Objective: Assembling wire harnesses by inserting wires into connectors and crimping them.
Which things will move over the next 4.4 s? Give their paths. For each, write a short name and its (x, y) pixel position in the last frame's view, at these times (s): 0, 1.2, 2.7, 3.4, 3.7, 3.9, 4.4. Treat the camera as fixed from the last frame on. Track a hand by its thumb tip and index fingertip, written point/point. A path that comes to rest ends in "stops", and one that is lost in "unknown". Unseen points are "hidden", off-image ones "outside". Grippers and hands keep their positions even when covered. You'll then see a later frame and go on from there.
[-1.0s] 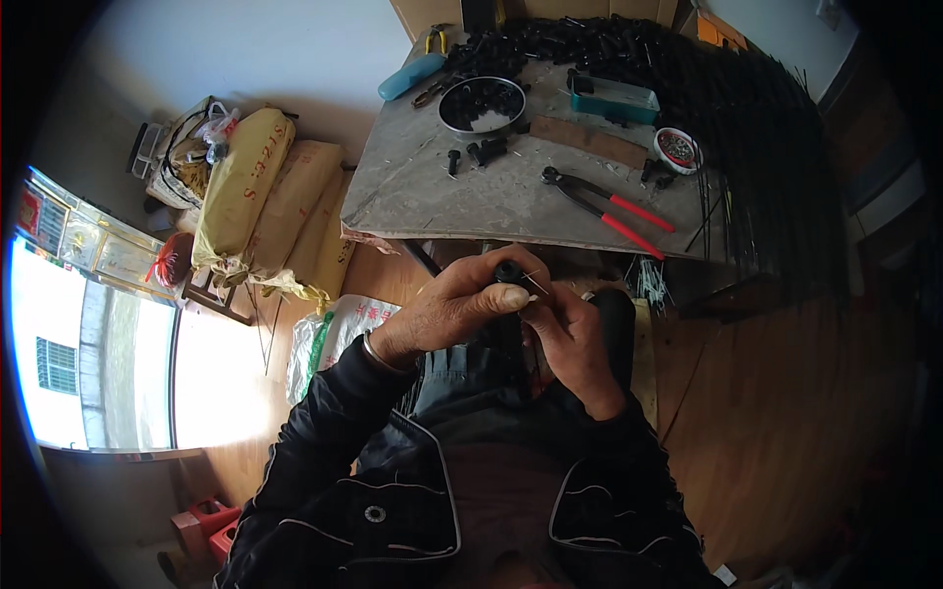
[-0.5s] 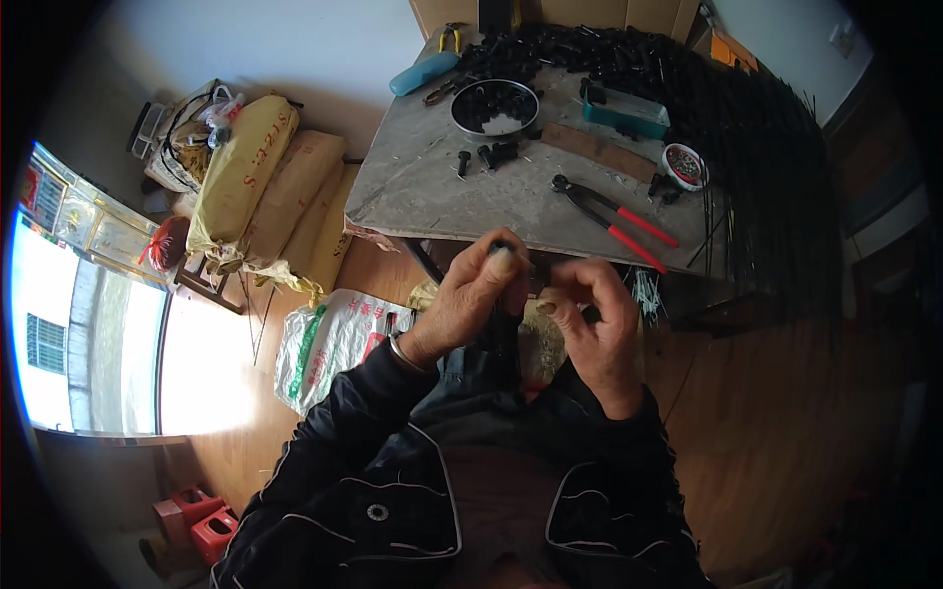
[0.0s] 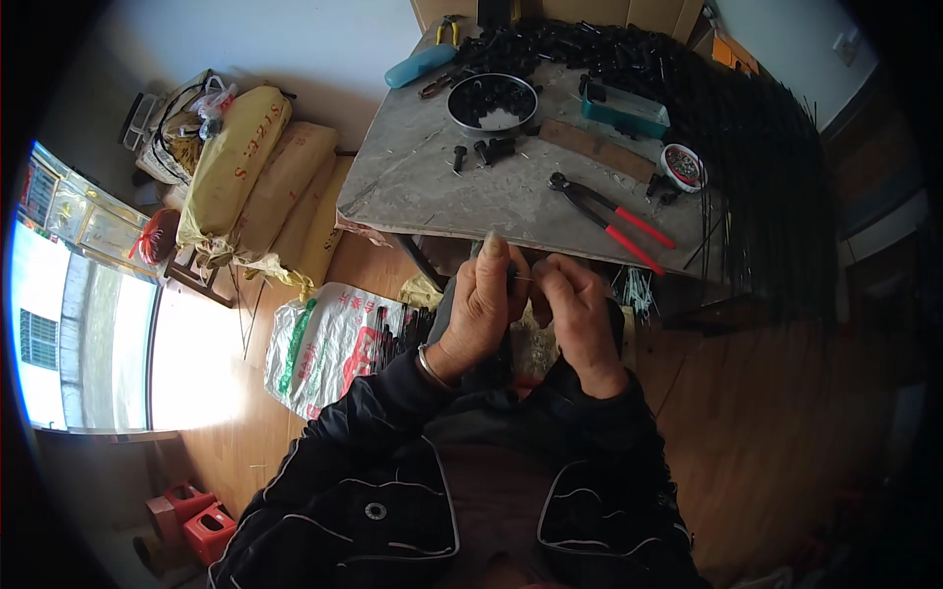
red-handled end-cutting pliers: (609, 216) (655, 204) (586, 326) (576, 363) (588, 329) (575, 358) (575, 360)
left hand: (487, 237)/(520, 292) (494, 232)/(533, 276) (508, 239)/(540, 283) (509, 245)/(545, 283) (508, 238)/(543, 282) (512, 244)/(541, 292) (514, 246)/(546, 303)
right hand: (541, 264)/(536, 293) (641, 228)/(646, 233) (590, 375)/(588, 352) (584, 395)/(586, 391) (585, 360)/(580, 338) (567, 377)/(557, 383) (570, 376)/(561, 389)

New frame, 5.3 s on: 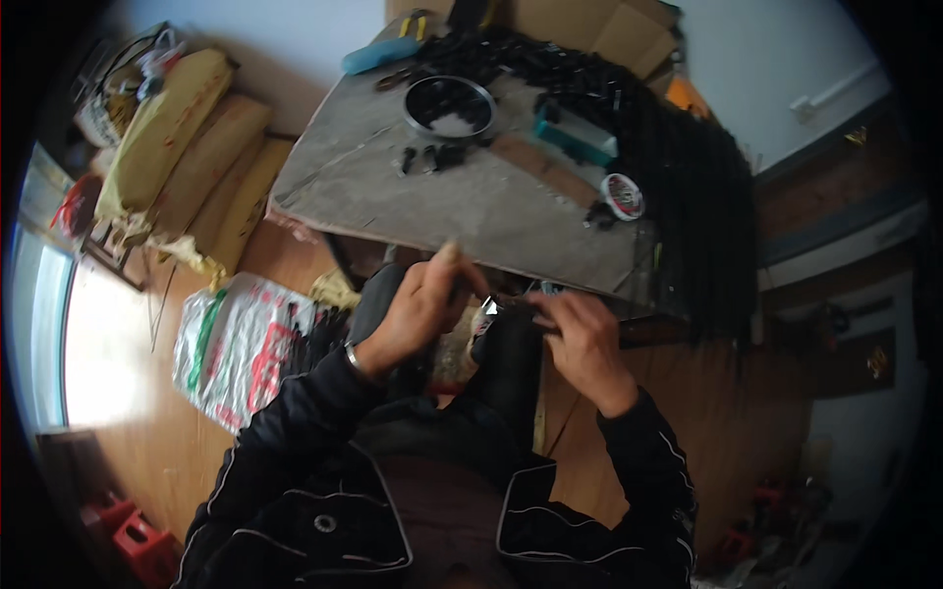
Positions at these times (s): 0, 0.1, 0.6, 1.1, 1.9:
red-handled end-cutting pliers: (539, 312) (582, 262) (617, 182) (636, 178) (644, 168)
black plastic connector with thin wire: (455, 289) (450, 285) (440, 277) (453, 288) (467, 303)
left hand: (454, 245)/(484, 298) (447, 240)/(481, 293) (435, 233)/(473, 285) (451, 243)/(485, 294) (465, 258)/(497, 315)
right hand: (547, 318)/(547, 305) (587, 266)/(589, 251) (617, 190)/(626, 187) (630, 185)/(645, 188) (638, 177)/(647, 182)

